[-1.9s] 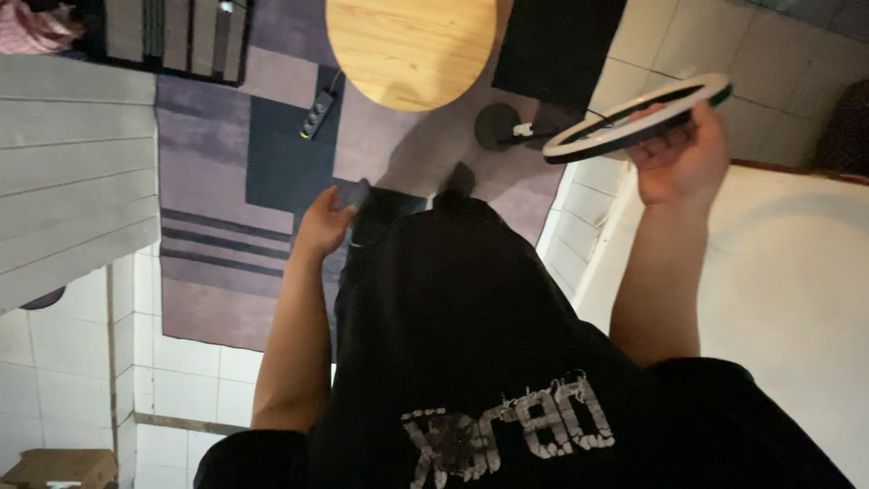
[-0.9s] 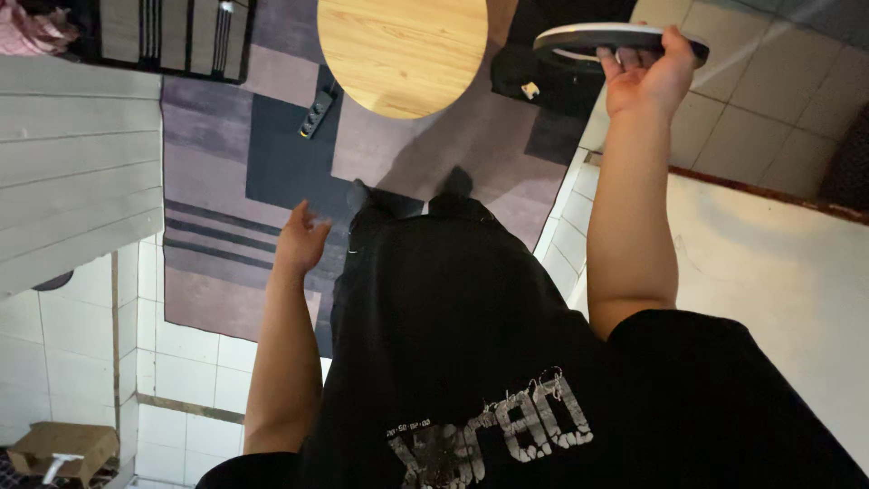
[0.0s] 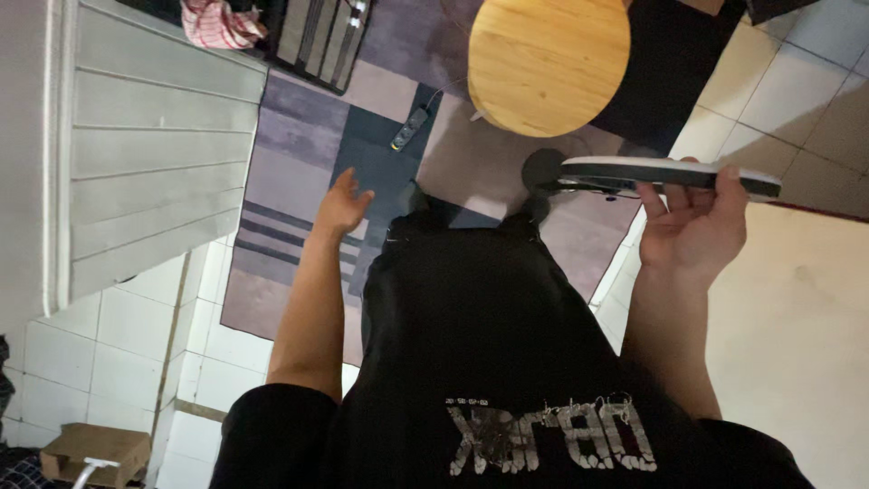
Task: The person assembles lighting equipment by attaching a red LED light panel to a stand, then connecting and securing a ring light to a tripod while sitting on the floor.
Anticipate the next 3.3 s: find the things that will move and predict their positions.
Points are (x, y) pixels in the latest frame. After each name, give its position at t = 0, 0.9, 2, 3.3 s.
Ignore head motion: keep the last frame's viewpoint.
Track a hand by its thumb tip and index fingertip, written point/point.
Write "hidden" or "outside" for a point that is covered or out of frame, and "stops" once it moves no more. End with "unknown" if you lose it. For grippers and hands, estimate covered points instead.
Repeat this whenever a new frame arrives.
ring light on round-base stand: (663, 174) (394, 21) outside hidden
left hand: (370, 194)/(348, 168) (275, 232)/(250, 221) (161, 73)/(138, 35) (374, 303)/(399, 285)
right hand: (737, 176)/(714, 171) outside outside (392, 421)/(393, 405)

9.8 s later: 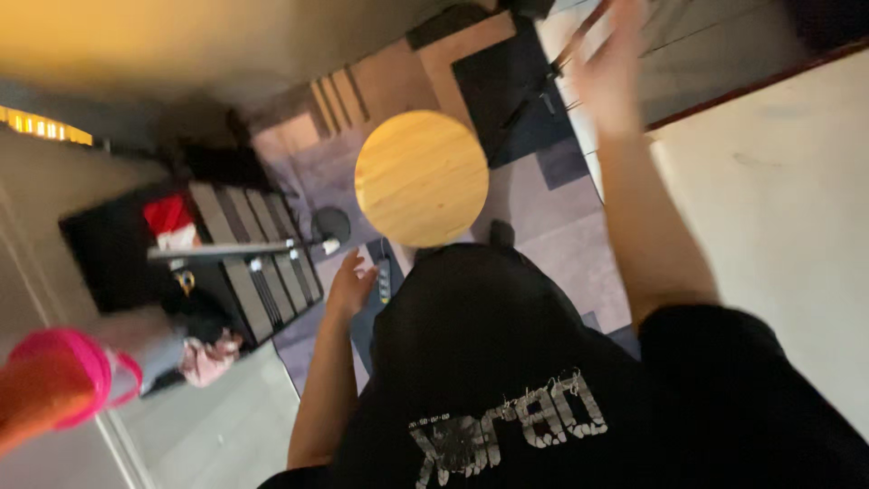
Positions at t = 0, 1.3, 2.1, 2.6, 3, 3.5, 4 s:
black cable with inline switch: hidden (510, 71) (500, 144) (519, 158) (472, 79) (462, 125) (438, 52)
left hand: (378, 270)/(358, 250) outside (599, 127)/(580, 109) (597, 207)/(573, 194) (564, 133)/(553, 129) (588, 31)/(577, 23) (583, 38)/(574, 36)

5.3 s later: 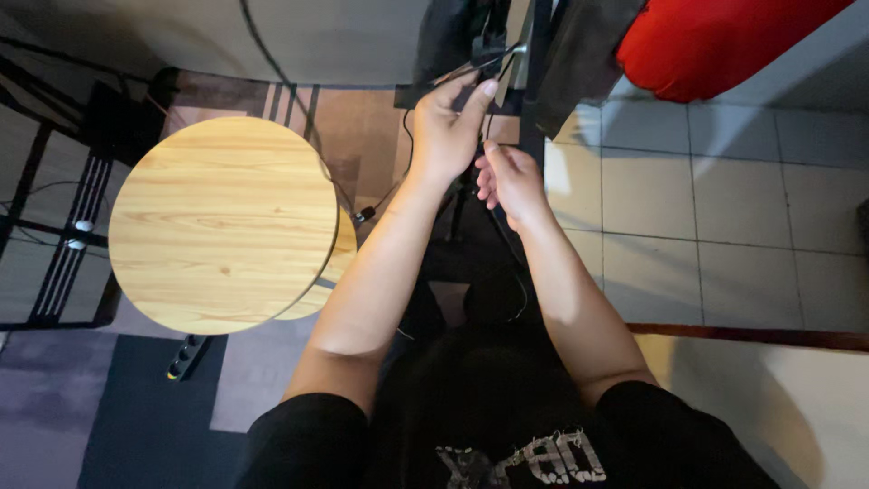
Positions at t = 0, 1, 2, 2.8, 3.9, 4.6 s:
black cable with inline switch: (364, 215) (367, 222) (362, 211) (355, 208) (374, 193) (372, 172)
left hand: (490, 91)/(484, 75) (471, 149)/(464, 129) (463, 144)/(459, 137) (467, 138)/(462, 130) (478, 148)/(477, 128) (479, 147)/(480, 125)
right hand: (489, 144)/(481, 166) (509, 130)/(506, 105) (480, 151)/(480, 146) (477, 153)/(481, 142) (498, 134)/(503, 131) (490, 128)/(499, 126)

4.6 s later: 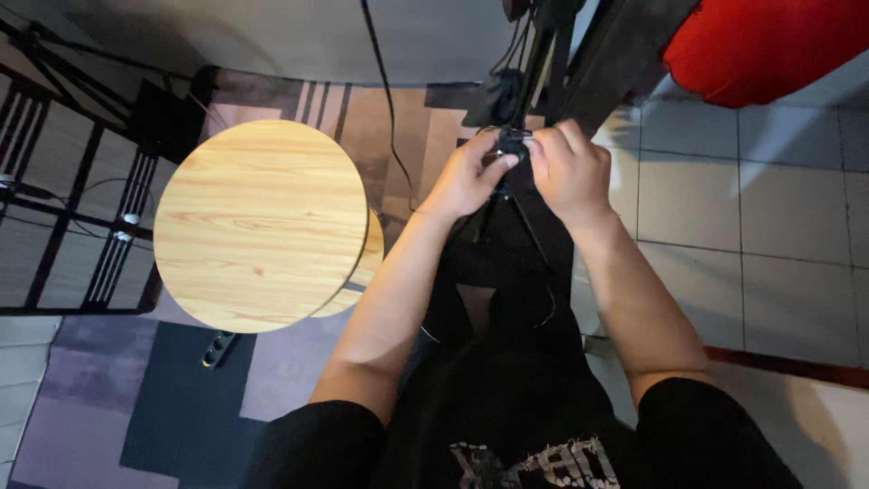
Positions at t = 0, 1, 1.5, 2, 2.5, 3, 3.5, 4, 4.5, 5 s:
black cable with inline switch: (405, 183) (398, 182) (409, 191) (397, 207) (402, 204) (400, 206) (401, 214) stops
left hand: (515, 161)/(516, 138) (511, 152)/(523, 139) (512, 151)/(523, 142) (511, 151)/(518, 149) (511, 149)/(521, 145) (510, 148)/(521, 142) (495, 129)/(495, 118) (496, 127)/(499, 120) (494, 133)/(497, 125) (500, 58)/(481, 47)
right hand: (527, 144)/(537, 142) (522, 166)/(535, 156) (513, 172)/(521, 150) (519, 158)/(528, 167) (515, 173)/(522, 152) (516, 166)/(522, 149) (531, 144)/(531, 134) (529, 142)/(532, 140) (525, 146)/(529, 145) (524, 149)/(528, 140)

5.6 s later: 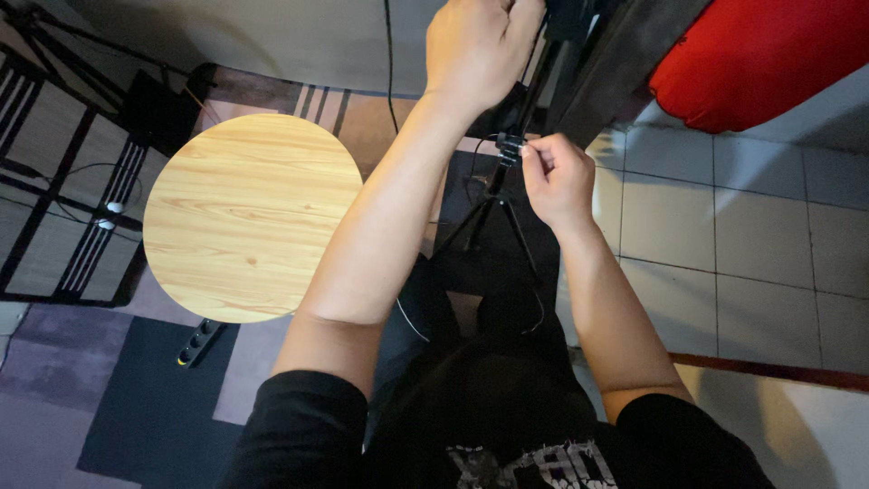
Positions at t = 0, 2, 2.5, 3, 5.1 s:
left hand: outside/(520, 17) (538, 13)/(528, 7) (520, 18)/(509, 47) (497, 103)/(489, 97) (504, 123)/(498, 156)

